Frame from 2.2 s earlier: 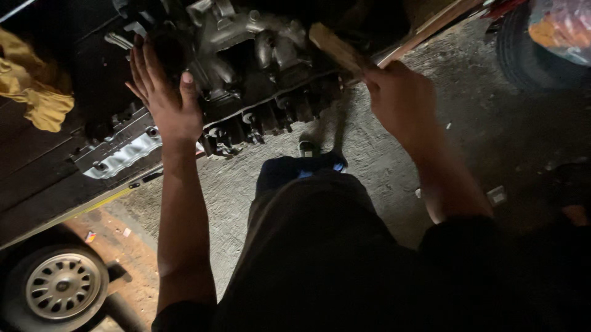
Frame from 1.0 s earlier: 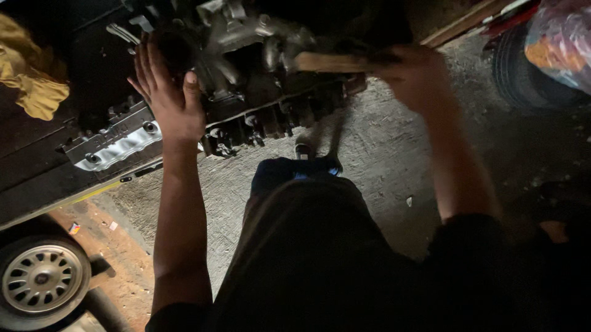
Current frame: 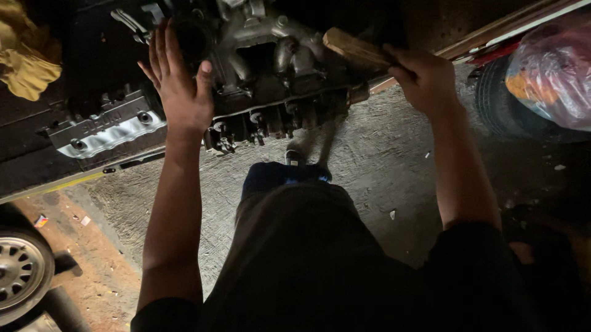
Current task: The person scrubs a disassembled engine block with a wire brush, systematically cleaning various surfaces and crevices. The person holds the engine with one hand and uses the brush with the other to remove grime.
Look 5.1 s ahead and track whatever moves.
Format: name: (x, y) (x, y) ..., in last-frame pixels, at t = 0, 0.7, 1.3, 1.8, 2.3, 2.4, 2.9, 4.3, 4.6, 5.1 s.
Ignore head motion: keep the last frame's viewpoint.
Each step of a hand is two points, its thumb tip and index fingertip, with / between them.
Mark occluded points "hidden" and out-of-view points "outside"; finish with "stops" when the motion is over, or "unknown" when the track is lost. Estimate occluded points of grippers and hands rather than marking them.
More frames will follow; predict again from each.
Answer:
wooden-handled wire brush: (360, 51) (348, 60) (348, 65) (349, 72) (361, 65) (352, 69) (368, 60) (356, 44) (395, 58) (403, 81)
left hand: (207, 64)/(169, 25) (208, 68)/(167, 28) (208, 69)/(169, 32) (206, 70)/(170, 32) (205, 68)/(168, 32) (204, 67)/(167, 31) (200, 67)/(165, 31) (188, 60)/(157, 24) (187, 60)/(157, 24) (186, 61)/(147, 23)
right hand: (390, 71)/(392, 48) (374, 78)/(378, 60) (370, 71)/(372, 49) (378, 66)/(383, 56) (393, 75)/(392, 54) (388, 73)/(385, 53) (393, 67)/(391, 47) (379, 78)/(379, 67) (412, 87)/(411, 81) (417, 113)/(420, 96)

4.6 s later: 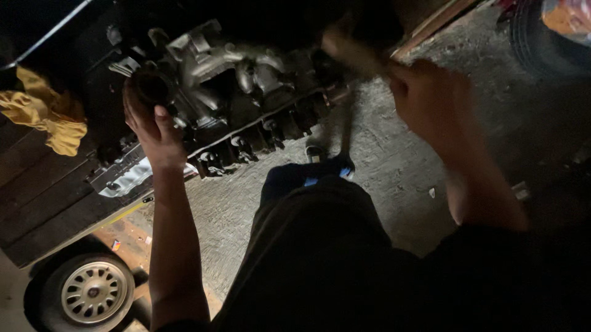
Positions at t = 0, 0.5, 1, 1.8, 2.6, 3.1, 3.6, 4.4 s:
wooden-handled wire brush: (358, 55) (376, 74) (381, 103) (362, 115) (351, 115) (343, 107) (340, 101) (366, 130)
left hand: (159, 108)/(130, 81) (159, 109)/(123, 82) (153, 108)/(121, 88) (189, 115)/(141, 94) (169, 155)/(144, 115) (177, 148)/(147, 120) (182, 138)/(144, 132) (201, 135)/(163, 131)
right hand: (382, 81)/(381, 75) (397, 105)/(397, 86) (385, 128)/(391, 112) (384, 134)/(383, 118) (372, 141)/(369, 120) (368, 132)/(364, 113) (360, 126)/(363, 114) (373, 146)/(376, 128)

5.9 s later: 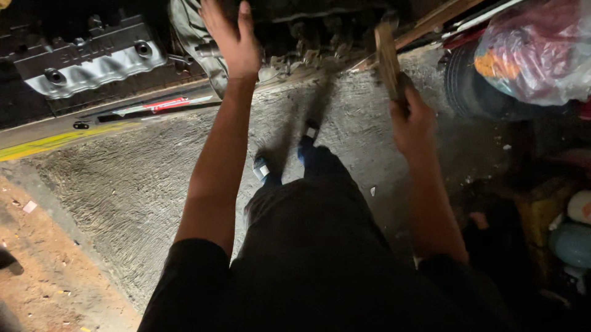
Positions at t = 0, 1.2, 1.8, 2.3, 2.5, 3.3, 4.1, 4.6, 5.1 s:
wooden-handled wire brush: (389, 63) (346, 40) (356, 33) (330, 46) (329, 53) (297, 31) (307, 50) (304, 33) (318, 54)
left hand: (245, 8)/outside (247, 8)/outside (250, 2)/outside (247, 3)/outside (243, 5)/outside (236, 23)/outside (217, 21)/outside (228, 18)/outside (224, 15)/outside
right hand: (390, 101)/(397, 74) (359, 75)/(359, 44) (363, 77)/(372, 43) (341, 79)/(346, 61) (342, 84)/(345, 66) (315, 72)/(313, 43) (329, 83)/(326, 62) (332, 67)/(326, 42) (340, 76)/(339, 51)

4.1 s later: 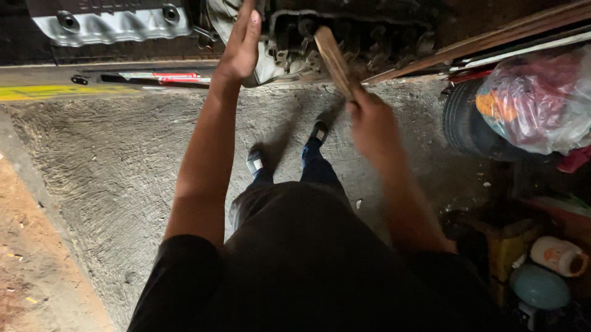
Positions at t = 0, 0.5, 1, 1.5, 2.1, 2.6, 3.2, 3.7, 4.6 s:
wooden-handled wire brush: (338, 65) (339, 47) (347, 71) (340, 78) (443, 75) outside (352, 3) outside outside
left hand: (254, 14)/outside (266, 14)/outside (263, 11)/outside (261, 10)/outside (265, 23)/outside (255, 26)/outside (251, 26)/(245, 4) (245, 34)/(241, 6) (214, 0)/outside
right hand: (352, 103)/(353, 81) (359, 87)/(359, 62) (364, 98)/(368, 74) (354, 113)/(359, 86) (426, 110)/(438, 84) (372, 32)/outside (369, 48)/(379, 23) (324, 15)/outside (287, 15)/outside

